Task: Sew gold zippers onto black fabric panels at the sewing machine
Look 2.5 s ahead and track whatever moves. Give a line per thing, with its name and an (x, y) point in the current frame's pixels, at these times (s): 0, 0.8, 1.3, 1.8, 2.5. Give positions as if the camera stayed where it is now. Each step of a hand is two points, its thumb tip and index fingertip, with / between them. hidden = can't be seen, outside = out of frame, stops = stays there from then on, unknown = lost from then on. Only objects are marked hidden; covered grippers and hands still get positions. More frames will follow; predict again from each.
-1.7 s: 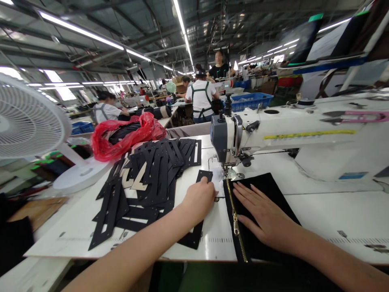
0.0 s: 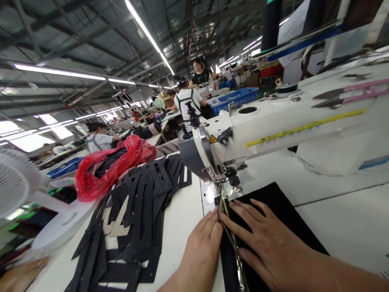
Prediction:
black fabric panel with gold zipper: (267, 239) (273, 245) (267, 237) (263, 215) (262, 211)
black slotted zipper trim strip: (227, 243) (235, 252) (234, 242) (235, 225) (235, 223)
left hand: (220, 233)/(228, 221) (218, 231)/(228, 227) (224, 226)/(230, 216) (226, 207)/(231, 202) (227, 206)/(230, 201)
right hand: (241, 245)/(220, 216) (247, 245)/(224, 216) (249, 240)/(223, 218) (246, 217)/(224, 197) (247, 215)/(224, 197)

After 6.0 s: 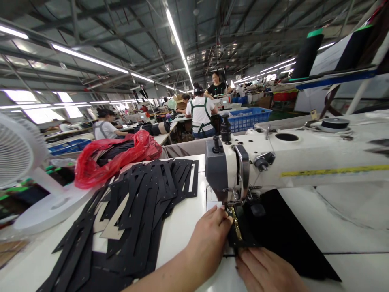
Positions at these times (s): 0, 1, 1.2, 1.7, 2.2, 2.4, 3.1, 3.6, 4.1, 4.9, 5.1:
black fabric panel with gold zipper: (280, 229) (280, 230) (273, 229) (277, 229) (280, 226) (280, 224) (276, 213) (273, 207) (273, 205) (271, 203) (272, 202)
black slotted zipper trim strip: (239, 219) (241, 232) (241, 234) (240, 228) (240, 226) (240, 224) (237, 216) (237, 214) (236, 213) (234, 211) (234, 210)
left hand: (228, 230)/(236, 225) (236, 237)/(237, 236) (235, 236)/(236, 238) (233, 241)/(241, 236) (237, 239)/(239, 238) (236, 235)/(237, 238) (231, 234)/(237, 237) (227, 225)/(229, 228) (229, 223)/(229, 225) stops
right hand: (254, 263)/(239, 262) (246, 218)/(242, 222) (244, 208)/(245, 216) (261, 259)/(241, 248) (261, 257)/(234, 242) (258, 250)/(233, 236) (253, 239)/(232, 231) (249, 225)/(233, 226) (247, 219)/(237, 224) (246, 215)/(240, 221) (246, 214)/(240, 220)

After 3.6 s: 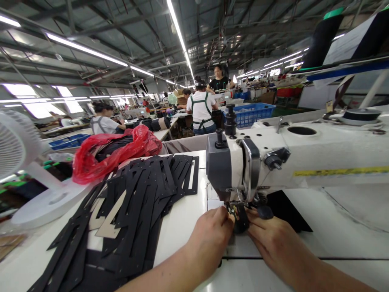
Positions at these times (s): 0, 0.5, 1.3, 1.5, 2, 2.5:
left hand: (228, 224)/(230, 227) (231, 223)/(231, 225) (230, 220)/(232, 222) (230, 220)/(232, 223) (230, 220)/(232, 220) (230, 218)/(232, 219)
right hand: (252, 226)/(234, 227) (250, 220)/(239, 224) (249, 215)/(242, 221) (249, 214)/(242, 219) stops

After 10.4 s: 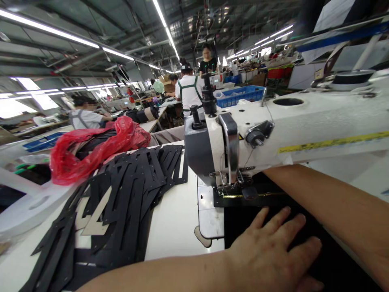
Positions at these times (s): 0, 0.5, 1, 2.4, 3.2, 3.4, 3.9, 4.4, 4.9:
black fabric panel with gold zipper: (274, 216) (273, 230) (273, 233) (269, 228) (270, 223) (270, 222) stops
black slotted zipper trim strip: (264, 195) (266, 193) (267, 193) (266, 192) (264, 187) (265, 185) stops
left hand: outside/(336, 248) (216, 199)/(218, 200) (218, 205)/(224, 204) (221, 209)/(223, 208) (220, 204)/(222, 208) (218, 203)/(222, 206) stops

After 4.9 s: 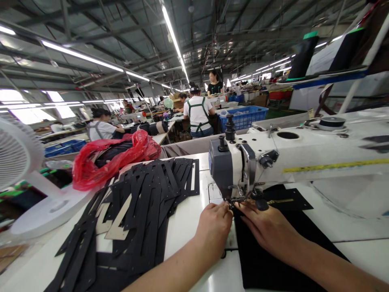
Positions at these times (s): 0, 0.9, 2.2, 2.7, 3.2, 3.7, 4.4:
black fabric panel with gold zipper: (280, 234) (273, 245) (264, 252) (293, 264) (288, 262) (288, 255) (280, 255)
black slotted zipper trim strip: (272, 200) (276, 224) (271, 218) (270, 224) (250, 267) (253, 261) (251, 260)
left hand: (228, 217)/(233, 217) (230, 220)/(231, 219) (251, 226)/(248, 220) (233, 213)/(239, 211) (236, 243)/(239, 244) (236, 233)/(234, 240) (232, 237)/(237, 236)
right hand: (246, 215)/(233, 206) (257, 248)/(254, 222) unknown

